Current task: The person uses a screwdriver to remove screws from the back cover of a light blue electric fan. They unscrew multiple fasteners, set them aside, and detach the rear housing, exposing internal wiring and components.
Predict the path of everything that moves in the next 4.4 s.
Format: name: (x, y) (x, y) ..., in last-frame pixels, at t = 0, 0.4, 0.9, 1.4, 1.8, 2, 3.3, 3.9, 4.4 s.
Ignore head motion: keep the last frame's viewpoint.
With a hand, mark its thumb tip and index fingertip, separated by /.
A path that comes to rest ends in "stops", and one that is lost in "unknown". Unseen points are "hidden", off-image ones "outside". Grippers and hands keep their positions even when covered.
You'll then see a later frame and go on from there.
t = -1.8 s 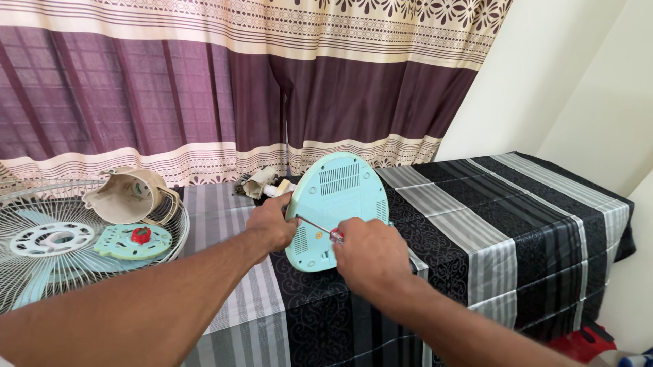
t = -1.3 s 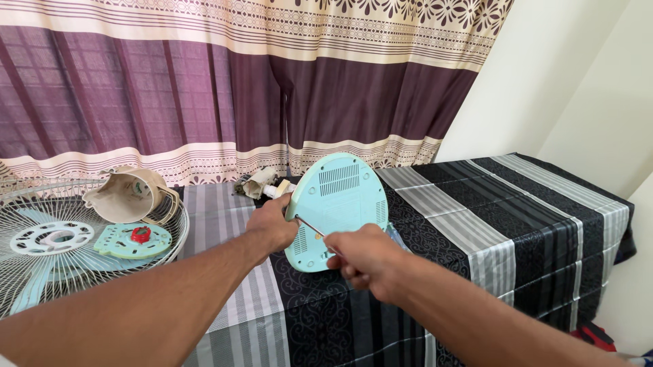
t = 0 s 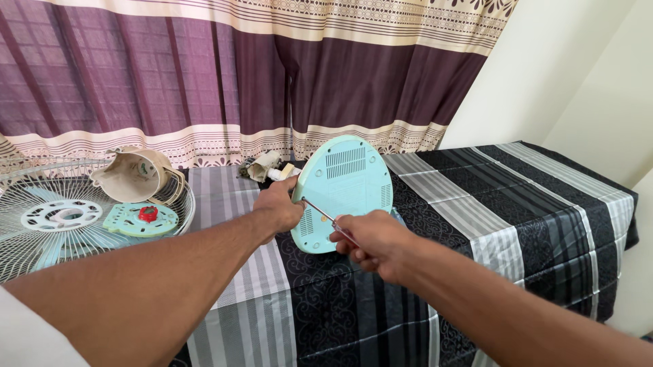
left hand: (305, 205)/(301, 179) (315, 210)/(305, 184) (306, 207)/(303, 182) (309, 208)/(302, 185) (307, 208)/(301, 182) (308, 209)/(303, 184) (322, 209)/(323, 210) stops
right hand: (339, 220)/(334, 242) (346, 223)/(343, 209) (351, 212)/(337, 237) (356, 225)/(351, 210) (344, 230)/(362, 215) (354, 219)/(337, 240) (362, 206)/(345, 240) (350, 231)/(341, 210) (357, 208)/(332, 239)

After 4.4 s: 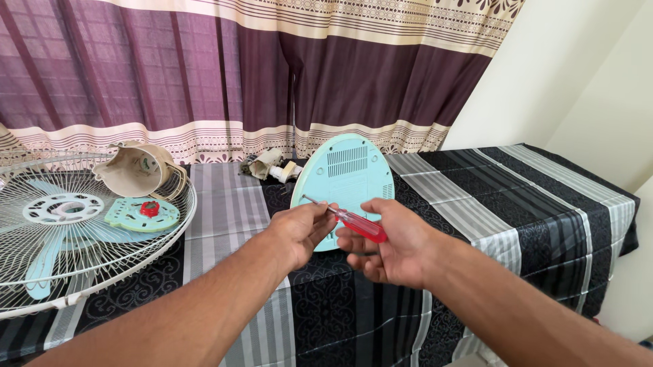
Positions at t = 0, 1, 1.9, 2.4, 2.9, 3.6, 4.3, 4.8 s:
red-handled screwdriver: (345, 216) (347, 218) (371, 208) (295, 208) (245, 229) (221, 236) (225, 234) (223, 213)
left hand: (324, 204)/(328, 207) (330, 204)/(332, 208) (368, 204)/(364, 206) (304, 201)/(302, 199) (266, 233)/(269, 231) (243, 249)/(241, 245) (243, 261)/(240, 249) (256, 230)/(248, 219)
right hand: (361, 204)/(335, 235) (365, 236)/(353, 217) (363, 219)/(362, 222) (307, 228)/(312, 228) (269, 238)/(274, 241) (251, 270)/(247, 250) (255, 275)/(251, 257) (273, 218)/(274, 221)

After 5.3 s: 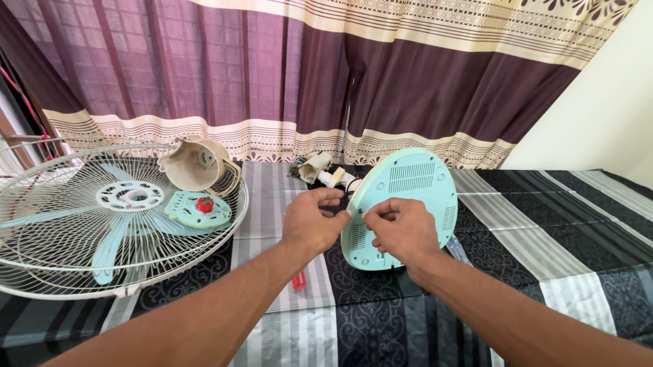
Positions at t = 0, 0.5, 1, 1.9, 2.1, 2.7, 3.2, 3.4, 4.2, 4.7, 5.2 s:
small metal screw: (360, 212) hidden hidden hidden hidden hidden (386, 212) (398, 212) (421, 221) (452, 217) (499, 202)
left hand: (350, 214)/(339, 193) (349, 221)/(352, 193) (354, 220)/(351, 193) (357, 225)/(354, 196) (357, 227)/(353, 200) (363, 223)/(361, 205) (381, 214)/(378, 209) (392, 214)/(389, 211) (416, 222)/(414, 221) (449, 217)/(444, 216) (496, 202)/(488, 201)
right hand: (366, 216)/(368, 222) (357, 210)/(365, 224) (360, 209)/(369, 217) (362, 217)/(369, 217) (364, 217)/(372, 218) (368, 216)/(379, 221) (394, 213)/(389, 219) (406, 215)/(400, 219) (428, 221)/(423, 225) (458, 217)/(450, 224) (505, 204)/(500, 201)

